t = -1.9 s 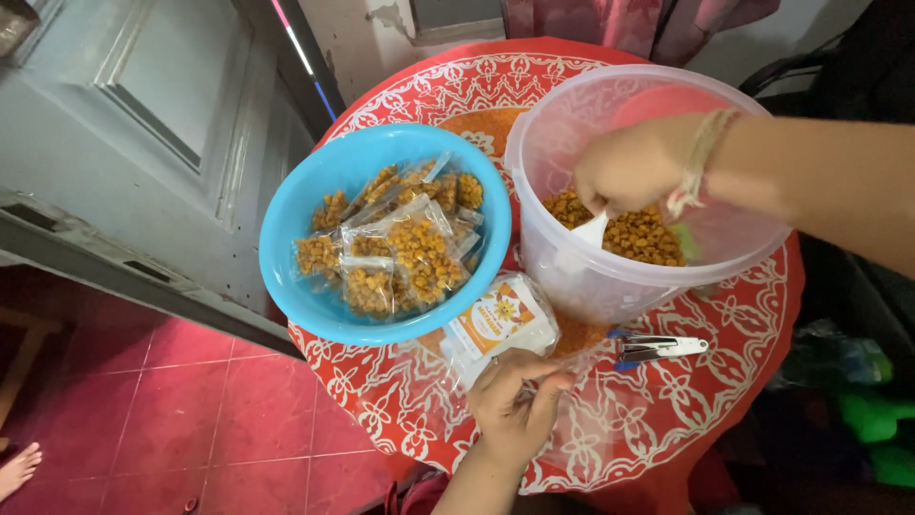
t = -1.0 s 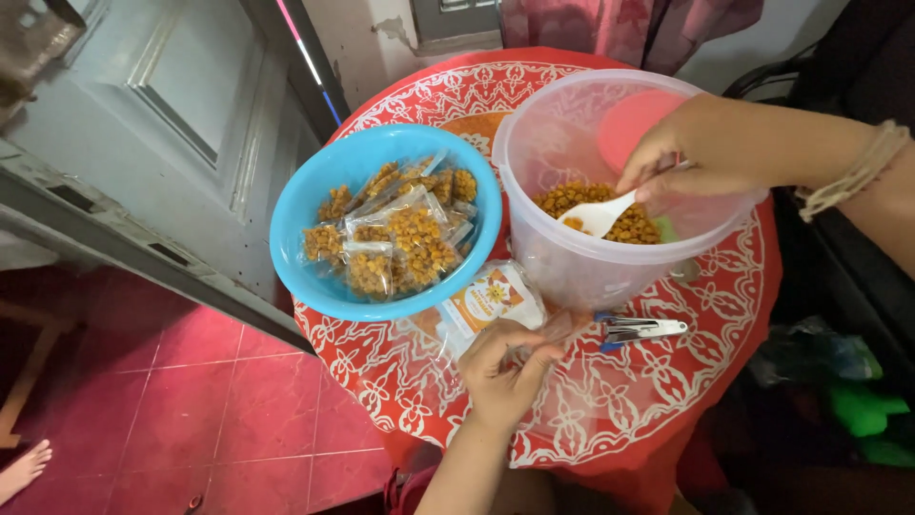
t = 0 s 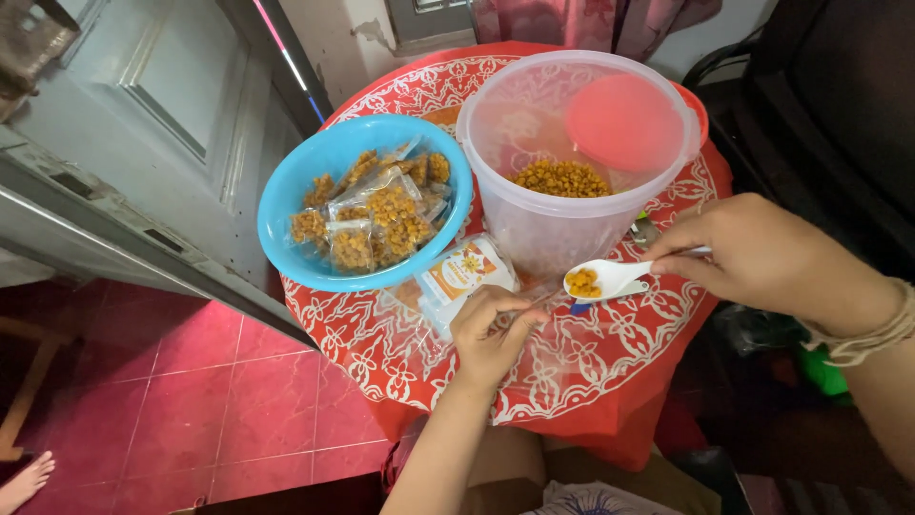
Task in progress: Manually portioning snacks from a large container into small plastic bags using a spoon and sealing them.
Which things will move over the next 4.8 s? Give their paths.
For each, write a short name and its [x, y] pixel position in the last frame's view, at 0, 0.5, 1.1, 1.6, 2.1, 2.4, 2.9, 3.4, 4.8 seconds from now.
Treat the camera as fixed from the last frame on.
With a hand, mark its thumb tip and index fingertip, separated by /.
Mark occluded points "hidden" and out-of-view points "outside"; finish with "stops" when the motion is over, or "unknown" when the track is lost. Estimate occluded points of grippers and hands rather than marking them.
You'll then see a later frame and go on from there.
white plastic spoon: [618, 273] [592, 286] [550, 287] [536, 279] [543, 256] [550, 276] [571, 137] [554, 237] [701, 162]
small clear plastic snack bag: [538, 302] [539, 307] [538, 307] [541, 304] [539, 303] [536, 305] [513, 299] [513, 298] [528, 300]
left hand: [549, 315]/[531, 307] [558, 320]/[538, 307] [566, 328]/[537, 291] [565, 329]/[542, 284] [556, 321]/[555, 300] [558, 324]/[555, 303] [538, 300]/[537, 292] [520, 290]/[534, 285] [539, 307]/[535, 294]
right hand: [664, 269]/[648, 262] [634, 275]/[625, 282] [572, 262]/[591, 271] [584, 255]/[597, 275] [619, 236]/[614, 253] [606, 242]/[612, 264] [631, 90]/[610, 95] [566, 219]/[564, 217] [789, 166]/[772, 156]

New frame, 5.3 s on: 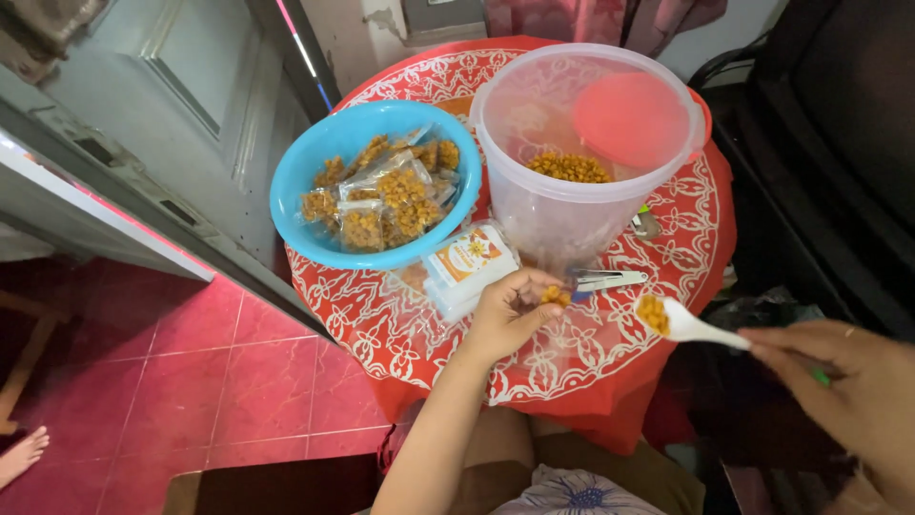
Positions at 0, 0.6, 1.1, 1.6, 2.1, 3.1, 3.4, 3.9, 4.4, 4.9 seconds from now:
white plastic spoon: [689, 328] [688, 312] [660, 231] [622, 278] [592, 254] [624, 178] [585, 151] [577, 217] [576, 151] [614, 124]
small clear plastic snack bag: [558, 295] [560, 297] [567, 299] [572, 302] [560, 290] [552, 286] [532, 274] [532, 272] [533, 271] [540, 281]
left hand: [563, 308]/[559, 286] [566, 310]/[565, 291] [567, 315]/[573, 300] [567, 311]/[574, 297] [573, 321]/[565, 287] [562, 295]/[563, 280] [538, 273]/[538, 266] [534, 269]/[533, 256] [529, 276]/[534, 257] [543, 285]/[548, 266]
right hand: [760, 349]/[745, 327] [756, 338]/[738, 320] [725, 232]/[712, 220] [680, 251]/[657, 258] [657, 245]/[648, 263] [704, 145]/[675, 149] [613, 119]/[621, 125] [598, 188]/[591, 191] [631, 126]/[616, 126] [693, 104]/[675, 91]

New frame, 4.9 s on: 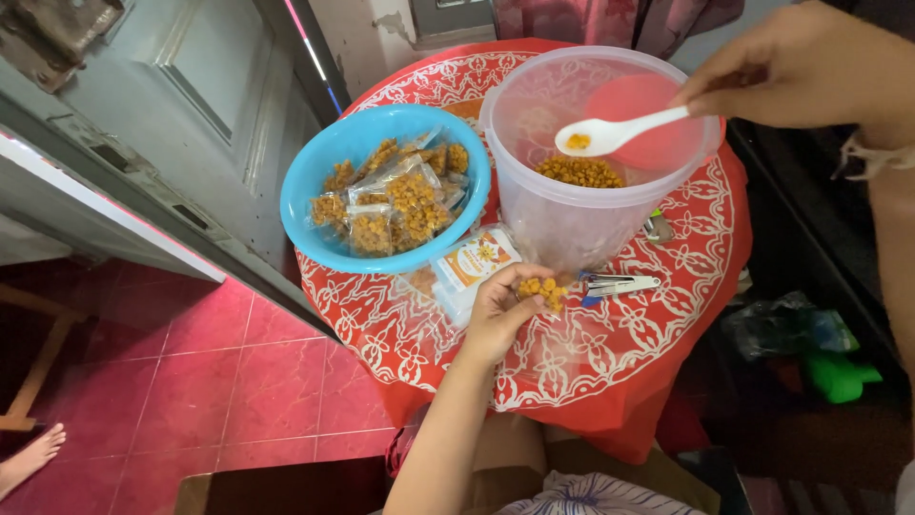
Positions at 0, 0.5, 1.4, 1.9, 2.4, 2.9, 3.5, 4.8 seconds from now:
white plastic spoon: [619, 132] [641, 212] [600, 242] [625, 127] [577, 213] stops
small clear plastic snack bag: [543, 290] [557, 301] [559, 293] [555, 289] [554, 287] [560, 303] [555, 317] [565, 324]
left hand: [547, 295]/[551, 275] [559, 313]/[563, 289] [554, 303]/[557, 285] [542, 291]/[545, 279] [549, 301]/[547, 280] [556, 297]/[551, 288] [547, 298]/[543, 297] [538, 302]/[527, 286]
right hand: [699, 112]/[680, 99] [718, 181]/[693, 177] [706, 213]/[666, 235] [705, 125]/[678, 120] [604, 287]/[600, 236] [564, 288]/[552, 286] [568, 293]/[561, 297] [564, 297]/[567, 307]

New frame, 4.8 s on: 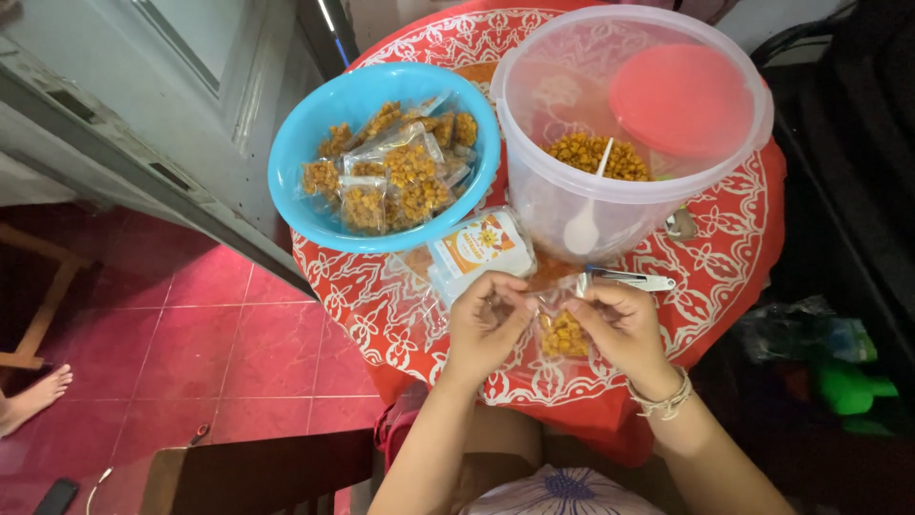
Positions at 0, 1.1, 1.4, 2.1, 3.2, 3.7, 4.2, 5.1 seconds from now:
small clear plastic snack bag: [563, 329] [548, 335] stops
left hand: [536, 302]/[526, 284] [554, 315]/[553, 298] [547, 310]/[543, 299] [537, 296]/[544, 287] [530, 297]/[539, 288] [538, 302]/[537, 286] [532, 295]/[533, 284] [534, 302]/[538, 289]
right hand: [565, 300]/[567, 311] [555, 313]/[553, 319] [554, 314]/[549, 317] [567, 293]/[558, 290] stops

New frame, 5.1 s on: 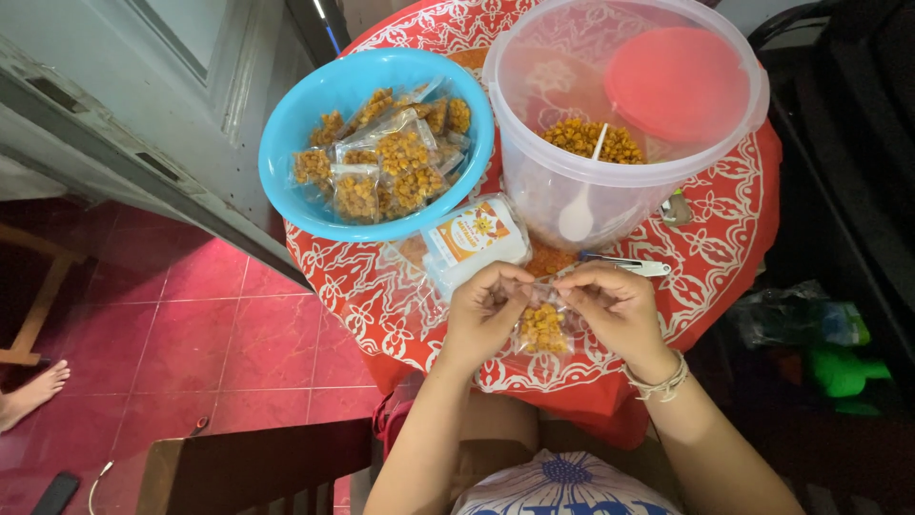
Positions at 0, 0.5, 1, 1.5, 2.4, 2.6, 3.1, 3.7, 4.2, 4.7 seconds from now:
small clear plastic snack bag: [542, 323] [540, 324] [539, 324] [536, 323] [540, 328] [542, 329] [513, 303] [531, 315] stops
blue and white stapler: [628, 265] [628, 265] [628, 265] [628, 265] [628, 265] [628, 265] [628, 265] [611, 270] [601, 280] [570, 309]
left hand: [530, 289]/[534, 276] [527, 290]/[531, 280] [532, 295]/[530, 283] [531, 295]/[527, 280] [538, 299]/[532, 276] [547, 300]/[544, 272] [543, 288]/[538, 279] [566, 325]/[554, 298] [560, 329]/[541, 298] [560, 331]/[539, 293]
right hand: [560, 290]/[559, 283] [560, 292]/[557, 290] [559, 296]/[555, 290] [552, 297]/[549, 285] [549, 299]/[545, 292] [560, 297]/[554, 294] [560, 300]/[554, 298] [608, 283]/[607, 256] [627, 247]/[593, 265] [569, 275]/[575, 303]

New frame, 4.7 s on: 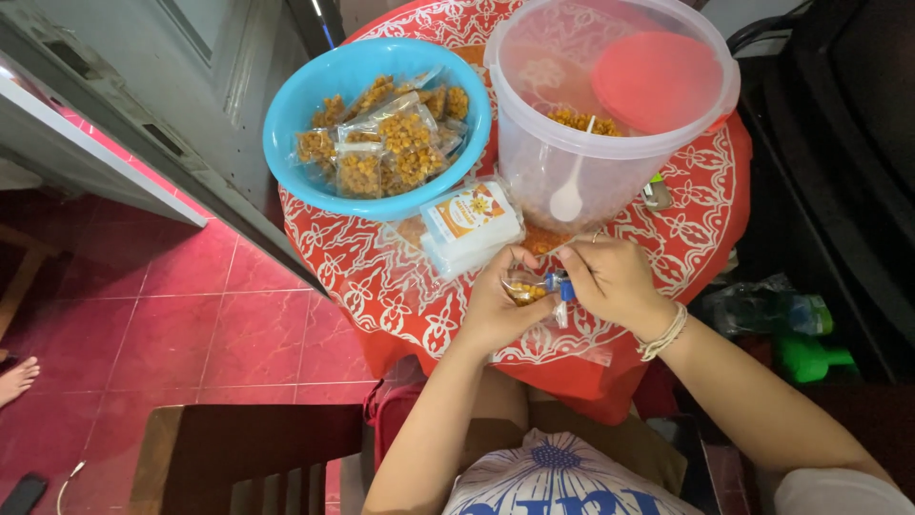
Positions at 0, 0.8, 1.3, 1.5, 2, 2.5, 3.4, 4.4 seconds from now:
small clear plastic snack bag: [526, 290] [513, 279] [518, 262] [519, 267] [519, 265] [521, 269] [534, 262] [530, 265]
blue and white stapler: [563, 285] [585, 282] [590, 266] [588, 267] [563, 275] [557, 273] [591, 261] [618, 259]
left hand: [556, 302]/[536, 267] [544, 282]/[531, 270] [551, 287]/[534, 263] [550, 288]/[533, 257] [542, 285]/[527, 257] [545, 293]/[528, 259] [526, 267]/[522, 264] [528, 260]/[525, 264]
right hand: [565, 248]/[569, 277] [551, 309]/[558, 299] [537, 277]/[550, 280] [546, 284]/[562, 287] [570, 244]/[572, 279] [563, 241]/[577, 279] [602, 231]/[599, 246] [549, 263]/[545, 257]

